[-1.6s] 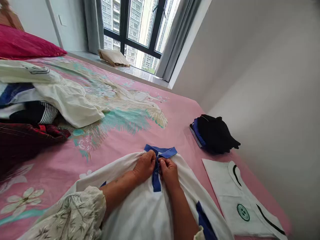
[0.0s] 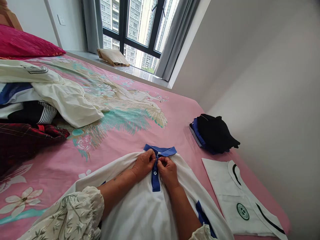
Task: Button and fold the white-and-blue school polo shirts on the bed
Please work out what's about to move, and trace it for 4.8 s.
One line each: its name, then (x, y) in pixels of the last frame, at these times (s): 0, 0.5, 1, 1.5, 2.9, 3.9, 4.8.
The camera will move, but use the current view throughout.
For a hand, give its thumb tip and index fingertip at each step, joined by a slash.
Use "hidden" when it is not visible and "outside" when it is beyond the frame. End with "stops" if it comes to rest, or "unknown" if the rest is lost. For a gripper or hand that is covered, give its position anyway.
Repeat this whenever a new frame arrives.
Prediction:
left hand: (153, 159)/(153, 160) (153, 160)/(152, 161) (149, 159)/(151, 156) (150, 159)/(151, 156) (151, 161)/(154, 160) (150, 161)/(152, 159) (134, 150)/(134, 146)
right hand: (159, 160)/(158, 160) (158, 162)/(157, 163) (157, 163)/(155, 164) (157, 163)/(155, 162) (157, 163)/(155, 165) (156, 160)/(155, 162) (168, 156)/(166, 159)

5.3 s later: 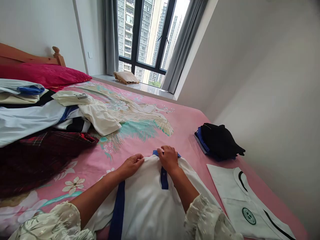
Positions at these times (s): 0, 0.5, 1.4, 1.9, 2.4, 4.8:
white polo shirt with blue collar and side panels: (150, 209) (158, 231) outside outside outside hidden
left hand: (145, 161)/(143, 165) (135, 185)/(139, 176) (131, 213)/(137, 208) (138, 190)/(138, 192) (126, 182)/(123, 183) unknown

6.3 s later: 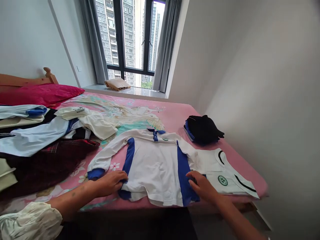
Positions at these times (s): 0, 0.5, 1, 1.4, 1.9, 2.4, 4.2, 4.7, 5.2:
white polo shirt with blue collar and side panels: (155, 163) (156, 167) (156, 174) (154, 171) (155, 177) (155, 180) (184, 201) (206, 142) hidden
left hand: (120, 182)/(129, 180) (114, 192)/(116, 192) (106, 197)/(107, 194) (96, 199)/(95, 194) (92, 211)/(95, 200) (108, 221)/(112, 207) unknown
right hand: (191, 180)/(187, 176) (198, 197)/(195, 192) (208, 205)/(207, 200) (213, 203)/(211, 195) (219, 210)/(212, 195) (205, 222)/(203, 214) outside unknown

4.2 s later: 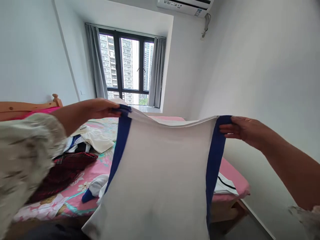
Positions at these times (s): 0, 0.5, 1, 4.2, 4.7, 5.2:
white polo shirt with blue collar and side panels: (162, 190) (178, 145) hidden hidden (156, 188) (141, 166)

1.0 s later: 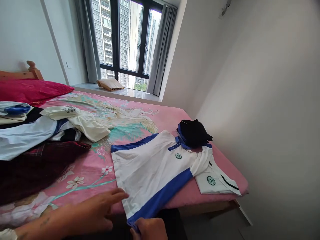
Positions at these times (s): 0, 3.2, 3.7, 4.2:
white polo shirt with blue collar and side panels: hidden hidden (176, 203) (143, 162)

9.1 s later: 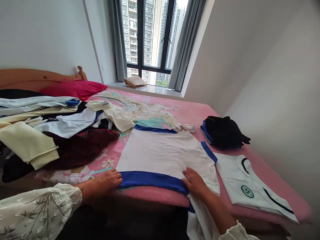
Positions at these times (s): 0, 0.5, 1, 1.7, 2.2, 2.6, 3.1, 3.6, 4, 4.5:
left hand: (116, 185)/(116, 189) (146, 166)/(149, 156) (162, 158)/(163, 150) (174, 158)/(173, 146) (154, 144)/(156, 139) (142, 133)/(142, 130) (156, 144)/(157, 138) (170, 150)/(170, 143) (135, 143)/(133, 137) (136, 159)/(134, 149)
right hand: (185, 178)/(185, 173) (180, 169)/(182, 159) (189, 150)/(188, 147) (184, 149)/(184, 145) (168, 146)/(165, 143) (174, 139)/(175, 136) (167, 145)/(166, 141) (175, 146)/(174, 143) (191, 148)/(191, 144) (189, 163)/(189, 156)

